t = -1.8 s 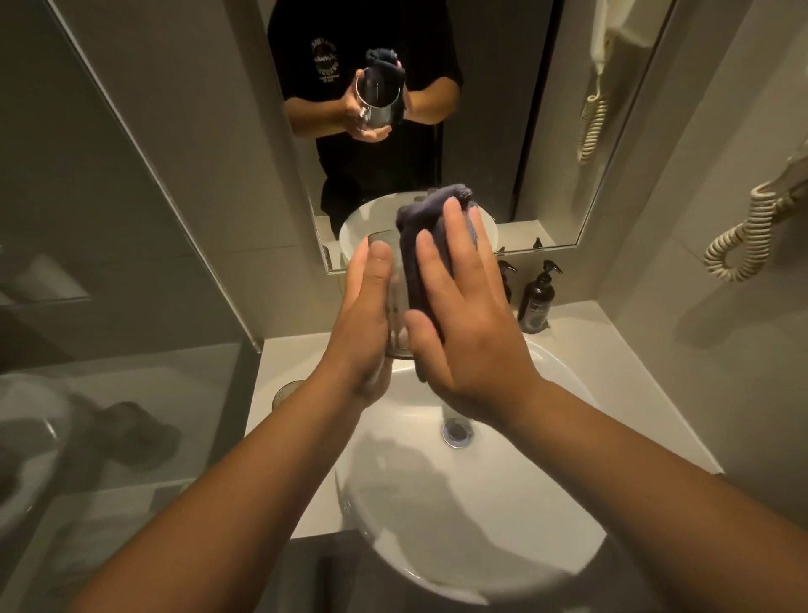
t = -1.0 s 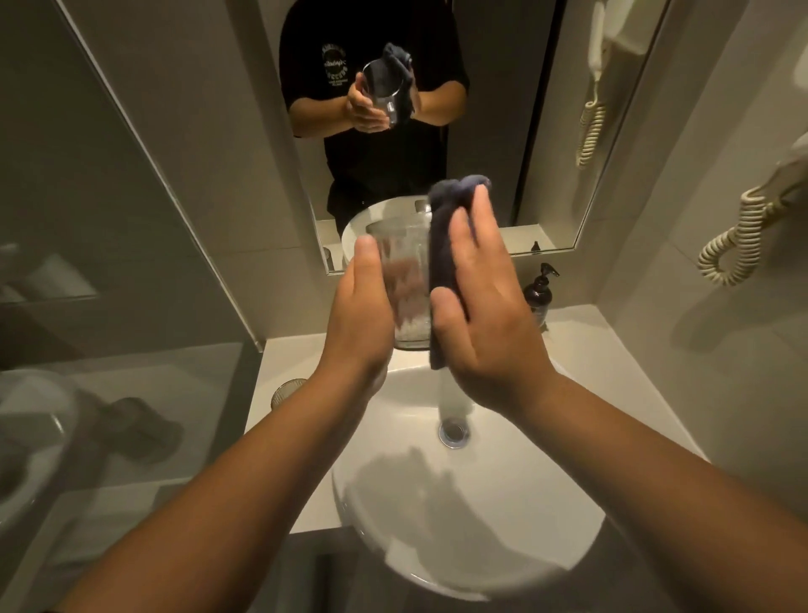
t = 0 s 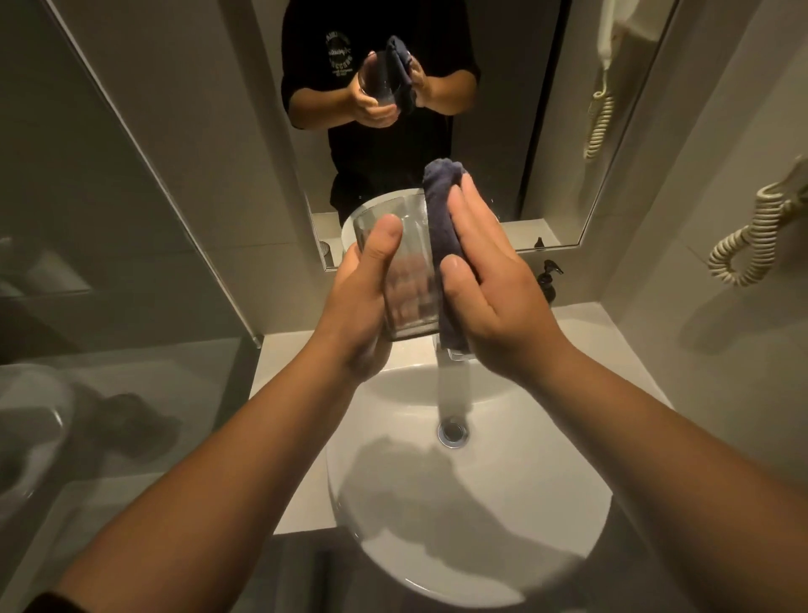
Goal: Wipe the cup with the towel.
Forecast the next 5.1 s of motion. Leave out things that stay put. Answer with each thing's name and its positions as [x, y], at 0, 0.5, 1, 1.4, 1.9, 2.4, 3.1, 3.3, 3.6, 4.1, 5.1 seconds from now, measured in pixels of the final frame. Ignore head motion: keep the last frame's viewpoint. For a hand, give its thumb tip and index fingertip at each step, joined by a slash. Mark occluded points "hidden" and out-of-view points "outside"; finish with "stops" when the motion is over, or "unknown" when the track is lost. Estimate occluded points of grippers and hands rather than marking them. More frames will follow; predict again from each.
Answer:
clear glass mug with handle: [404, 265] [399, 261] [391, 265] [377, 283] [370, 277] [356, 272] [365, 276] [375, 273] [353, 261] [364, 274] [378, 408]
dark blue-grey towel: [443, 240] [442, 266] [440, 282] [441, 318] [413, 252] [383, 285] [494, 325] [475, 264] [372, 263] [399, 273] [469, 513]
left hand: [392, 220]/[414, 227] [360, 210]/[409, 228] [345, 218]/[398, 236] [327, 237]/[377, 254] [330, 237]/[384, 251] [347, 248]/[404, 275] [318, 236]/[377, 247] [327, 233]/[385, 247] [346, 231]/[407, 250] [331, 243]/[389, 258] [399, 430]/[351, 361]
right hand: [448, 251]/[450, 185] [461, 297]/[442, 227] [454, 316]/[440, 246] [448, 345]/[414, 280] [420, 304]/[413, 230] [397, 338]/[363, 311] [509, 330]/[475, 292] [491, 283]/[472, 211] [410, 309]/[364, 279] [430, 311]/[402, 279] [490, 559]/[471, 532]

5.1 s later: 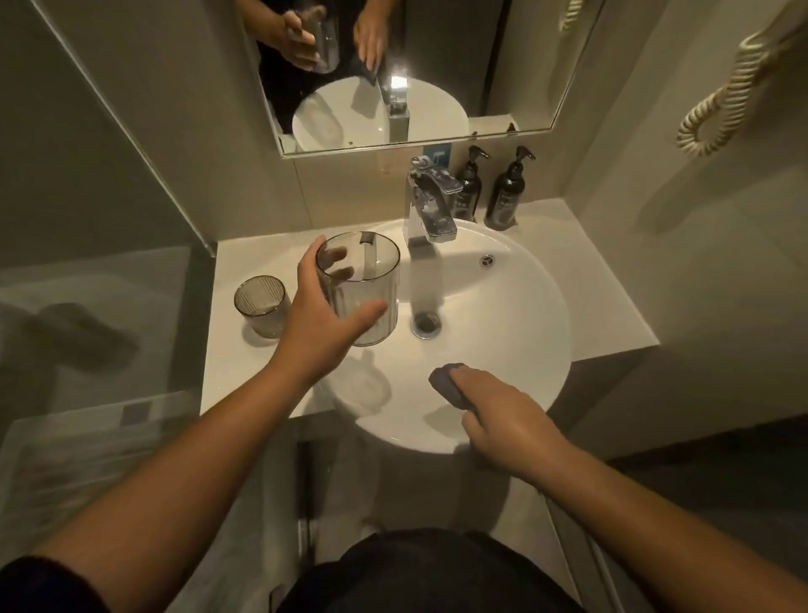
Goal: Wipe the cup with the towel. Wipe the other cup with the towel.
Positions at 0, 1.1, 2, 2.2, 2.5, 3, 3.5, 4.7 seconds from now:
clear glass mug with handle: [360, 286] [363, 315] [261, 224] [267, 230] [270, 235] stops
smoky ribbed glass cup: [263, 306] [263, 306] [263, 306] [263, 306] [263, 306] [263, 306] [262, 299] [396, 350]
dark blue-grey towel: [448, 383] [489, 424] [489, 424] [489, 424] [489, 424] [489, 424] [489, 424] [474, 439]
left hand: [384, 304]/[327, 240] [399, 365]/[308, 285] [259, 243]/[237, 211] [262, 247]/[242, 215] [263, 251]/[245, 221] [227, 248]/[214, 238] [270, 317]/[247, 292] [420, 373]/[360, 327]
right hand: [473, 410]/[455, 391] [374, 354]/[379, 269] [261, 239]/[270, 205] [265, 246]/[276, 214] [267, 249]/[281, 220] [272, 255]/[281, 218] [281, 313]/[269, 270] [487, 460]/[465, 408]

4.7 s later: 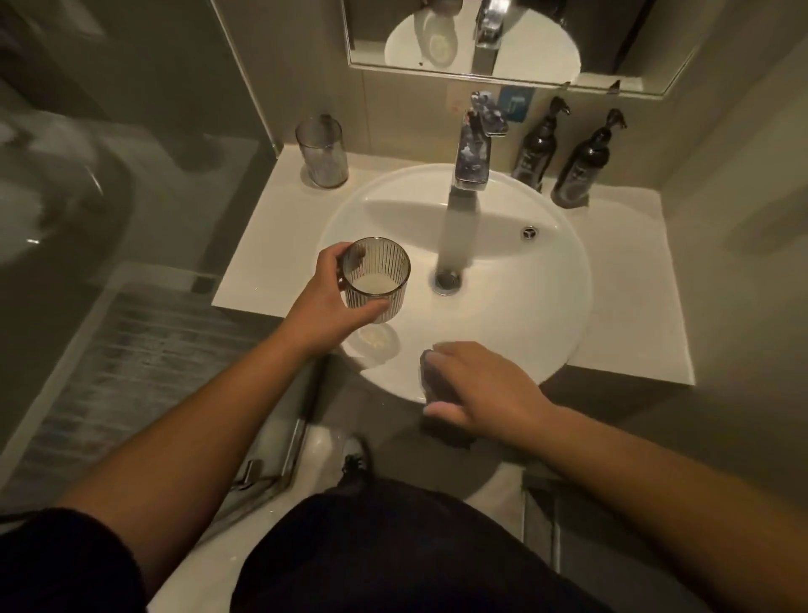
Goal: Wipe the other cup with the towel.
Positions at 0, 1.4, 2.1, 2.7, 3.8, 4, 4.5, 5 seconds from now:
smoky ribbed glass cup: [375, 278] [369, 272] [371, 251] [365, 239] [372, 223] [368, 213] [352, 210] [357, 205]
dark blue-grey towel: [441, 398] [407, 325] [415, 321] [387, 294] [391, 276] [396, 254] [390, 275] [377, 269]
left hand: [387, 305]/[354, 248] [374, 315]/[381, 237] [340, 183]/[396, 227] [348, 185]/[376, 196] [351, 168]/[371, 175] [338, 153]/[366, 160] [324, 125]/[375, 146] [335, 141]/[360, 150]
right hand: [422, 409]/[426, 358] [402, 331]/[377, 320] [396, 311]/[384, 298] [362, 303]/[367, 301] [371, 284]/[382, 284] [349, 262]/[352, 257] [369, 270]/[371, 268] [363, 267]/[366, 261]

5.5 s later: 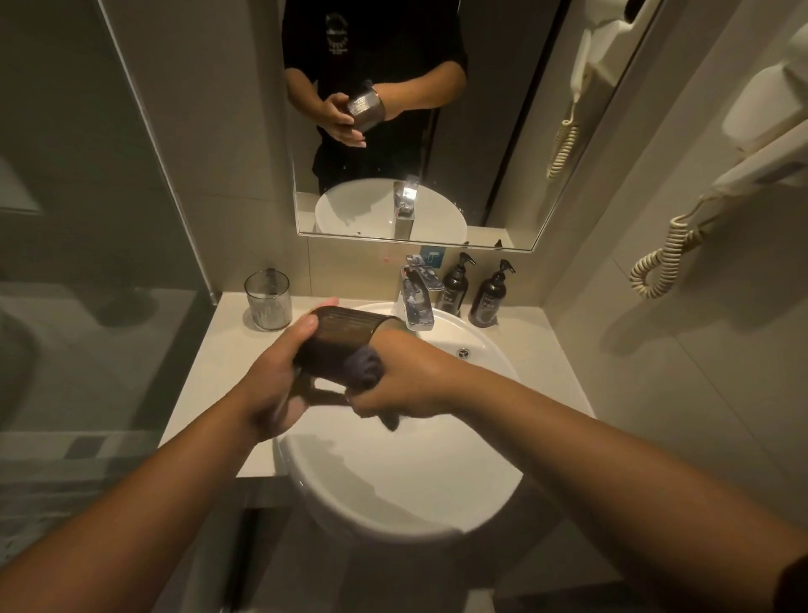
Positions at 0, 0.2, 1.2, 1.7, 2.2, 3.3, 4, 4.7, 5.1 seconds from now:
smoky ribbed glass cup: [343, 343] [338, 369] [350, 362] [361, 350] [361, 349] [361, 337] [347, 326] [361, 315] [349, 321]
dark blue-grey towel: [364, 368] [364, 422] [380, 413] [378, 382] [403, 366] [390, 299] [362, 290] [387, 302] [371, 302]
left hand: [314, 314]/[343, 307] [308, 303]/[356, 327] [323, 295]/[363, 312] [331, 305]/[358, 306] [338, 316]/[354, 300] [348, 283]/[398, 297] [319, 266]/[370, 280] [322, 260]/[354, 277] [325, 264]/[384, 286]
right hand: [358, 395]/[356, 391] [373, 413]/[383, 419] [395, 407]/[402, 409] [360, 406]/[363, 399] [368, 351]/[346, 329] [393, 288]/[374, 282] [367, 330]/[367, 273] [390, 301]/[399, 250] [375, 308]/[382, 251]

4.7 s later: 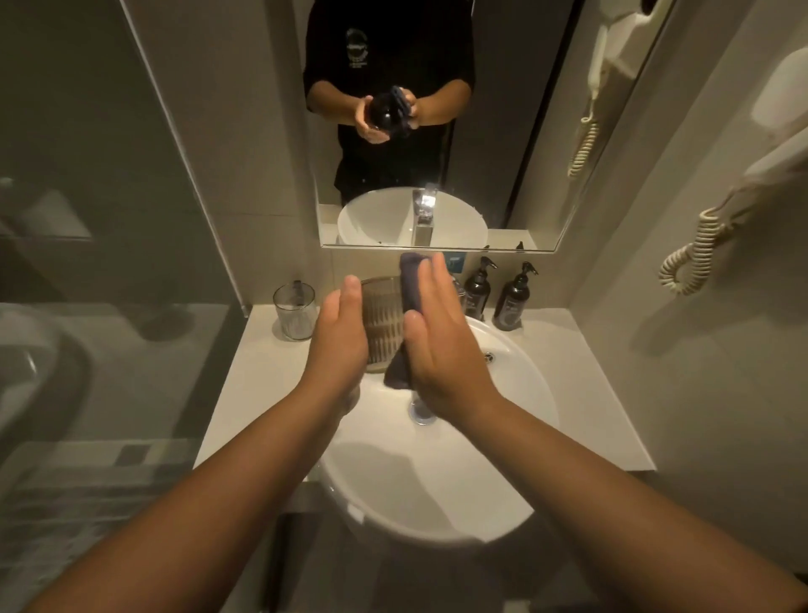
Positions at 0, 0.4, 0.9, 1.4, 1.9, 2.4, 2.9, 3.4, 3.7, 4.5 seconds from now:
smoky ribbed glass cup: [384, 324] [372, 329] [383, 316] [374, 332] [383, 307] [368, 317] [385, 311] [371, 322] [383, 320] [399, 319]
dark blue-grey towel: [408, 310] [393, 310] [415, 314] [392, 307] [416, 312] [383, 301] [415, 312] [392, 308] [412, 319] [435, 321]
left hand: [344, 272]/[375, 287] [348, 276]/[405, 295] [345, 257]/[387, 283] [352, 269]/[405, 286] [336, 243]/[385, 270] [345, 252]/[398, 271] [332, 251]/[373, 275] [354, 266]/[402, 300] [344, 257]/[392, 289] [361, 246]/[407, 280]
right hand: [410, 309]/[417, 259] [396, 317]/[401, 261] [420, 293]/[422, 246] [395, 321]/[399, 264] [424, 277]/[403, 260] [390, 309]/[393, 255] [424, 285]/[416, 244] [401, 307]/[405, 250] [422, 292]/[411, 261] [444, 291]/[437, 250]

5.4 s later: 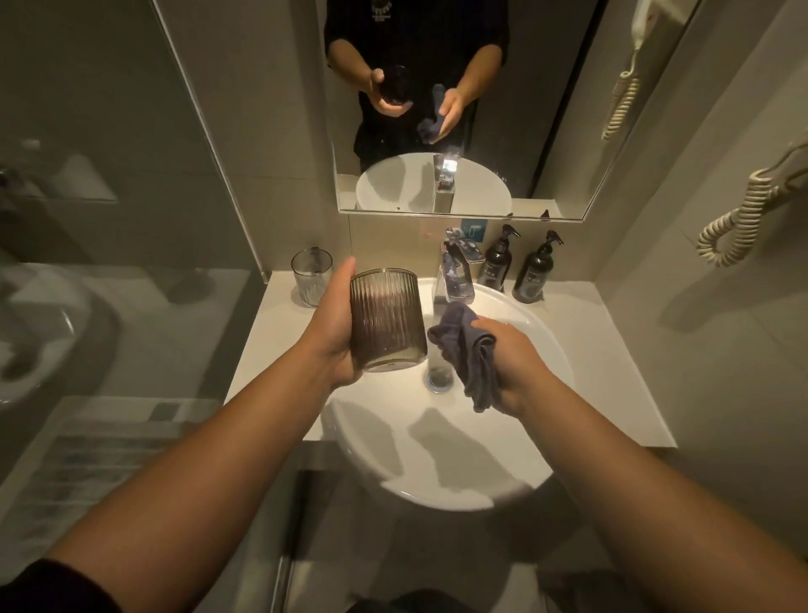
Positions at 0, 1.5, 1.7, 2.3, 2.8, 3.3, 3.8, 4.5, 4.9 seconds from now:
smoky ribbed glass cup: [386, 319] [376, 358] [362, 291] [370, 254] [371, 261] [368, 250] stops
dark blue-grey towel: [467, 350] [464, 503] [464, 503] hidden hidden hidden hidden hidden hidden
left hand: [356, 259]/[402, 298] [382, 389]/[349, 313] [361, 319]/[347, 263] [370, 279]/[361, 251] [371, 283]/[359, 255] [368, 273]/[352, 252] [318, 284]/[289, 252] [316, 287]/[302, 259] [303, 283]/[294, 257]
right hand: [465, 325]/[447, 332] [376, 385]/[390, 319] [367, 319]/[376, 269] [373, 274]/[379, 255] [377, 280]/[387, 258] [380, 271]/[395, 252] [330, 274]/[324, 241] [320, 290]/[319, 253] [319, 288]/[322, 252]

